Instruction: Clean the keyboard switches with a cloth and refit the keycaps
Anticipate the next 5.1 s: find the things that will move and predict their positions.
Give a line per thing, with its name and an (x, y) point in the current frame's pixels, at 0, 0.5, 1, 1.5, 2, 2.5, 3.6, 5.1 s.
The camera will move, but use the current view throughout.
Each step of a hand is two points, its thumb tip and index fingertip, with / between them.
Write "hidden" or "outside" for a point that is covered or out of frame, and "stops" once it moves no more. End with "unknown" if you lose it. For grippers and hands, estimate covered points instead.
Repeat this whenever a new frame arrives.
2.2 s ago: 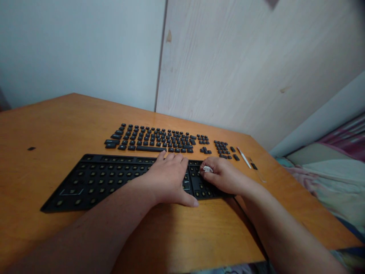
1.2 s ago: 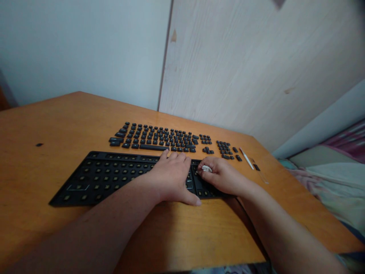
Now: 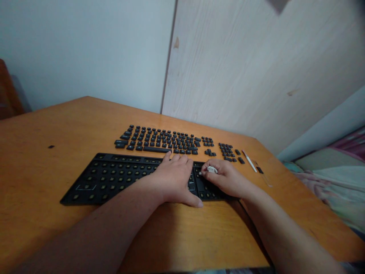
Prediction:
right hand: (206, 174)/(204, 175) (207, 178)/(204, 179) (204, 174)/(200, 175) (203, 172)/(201, 173) (207, 172)/(207, 176) (208, 168)/(206, 169) (211, 176)/(208, 178) (215, 178)/(214, 180)

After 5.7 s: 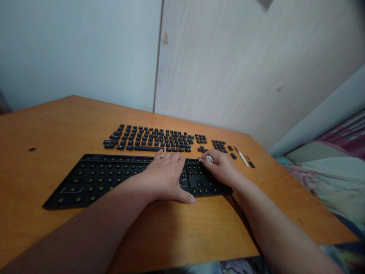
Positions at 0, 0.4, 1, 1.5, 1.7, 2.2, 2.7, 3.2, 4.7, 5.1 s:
crumpled white cleaning cloth: (209, 159) (211, 167) (210, 172) (212, 179) (208, 171) (204, 174) (201, 176) (200, 177) (215, 170) (209, 174)
right hand: (204, 161)/(203, 162) (209, 172)/(207, 174) (211, 178)/(209, 180) (211, 183)/(208, 184) (210, 179)/(206, 180) (204, 179)/(199, 179) (202, 182)/(197, 182) (200, 181)/(194, 181) (212, 178)/(210, 179) (209, 182)/(205, 182)

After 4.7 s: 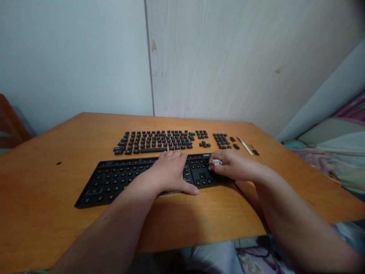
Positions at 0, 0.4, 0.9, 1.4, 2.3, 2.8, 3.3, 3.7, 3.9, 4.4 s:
crumpled white cleaning cloth: (217, 162) (211, 166) (213, 165) (213, 165) (211, 167) (213, 168) (212, 165) (212, 165) (211, 165) (203, 167)
right hand: (215, 169)/(213, 170) (212, 173)/(209, 174) (212, 172)/(210, 173) (212, 172)/(211, 173) (213, 173)/(211, 174) (213, 173)/(211, 175) (213, 172)/(211, 173) (213, 171)/(210, 173) (212, 171)/(209, 172) (206, 171)/(203, 172)

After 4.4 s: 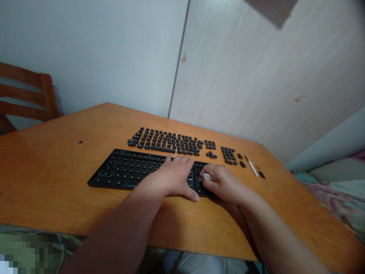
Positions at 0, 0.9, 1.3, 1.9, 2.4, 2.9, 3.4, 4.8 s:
right hand: (209, 181)/(206, 181) (208, 179)/(205, 180) (206, 181)/(203, 182) (206, 179)/(203, 180) (205, 185)/(202, 185) (205, 184)/(202, 185) (201, 182)/(200, 182) (213, 184)/(212, 185)

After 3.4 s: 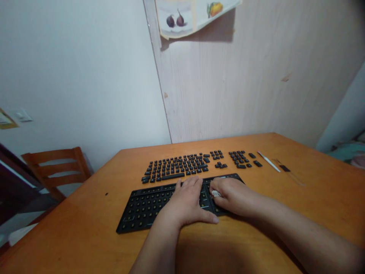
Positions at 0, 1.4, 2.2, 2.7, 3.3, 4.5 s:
crumpled white cleaning cloth: (216, 193) (228, 191) (224, 188) (229, 192) (229, 184) (231, 181)
right hand: (218, 198)/(217, 199) (231, 198)/(230, 198) (228, 194)/(228, 195) (231, 198)/(230, 200) (229, 190)/(229, 192) (229, 186)/(227, 187)

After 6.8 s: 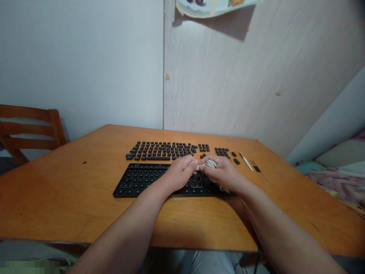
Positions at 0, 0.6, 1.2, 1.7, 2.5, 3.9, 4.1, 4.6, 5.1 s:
crumpled white cleaning cloth: (210, 164) (209, 166) (213, 167) (217, 181) (212, 189) (215, 184) stops
left hand: (198, 162)/(196, 172) (186, 164)/(185, 165) (191, 170)/(196, 173) (192, 174)/(198, 177) (192, 175)/(198, 178) (198, 171)/(199, 177) (197, 170)/(200, 176) (198, 173)/(203, 176) (197, 173)/(203, 175)
right hand: (200, 168)/(202, 168) (208, 171)/(206, 171) (208, 174)/(207, 173) (219, 188)/(206, 186) (214, 191)/(208, 192) (217, 189)/(206, 187) (219, 189)/(203, 186) (220, 190)/(203, 184) (220, 190)/(207, 186)

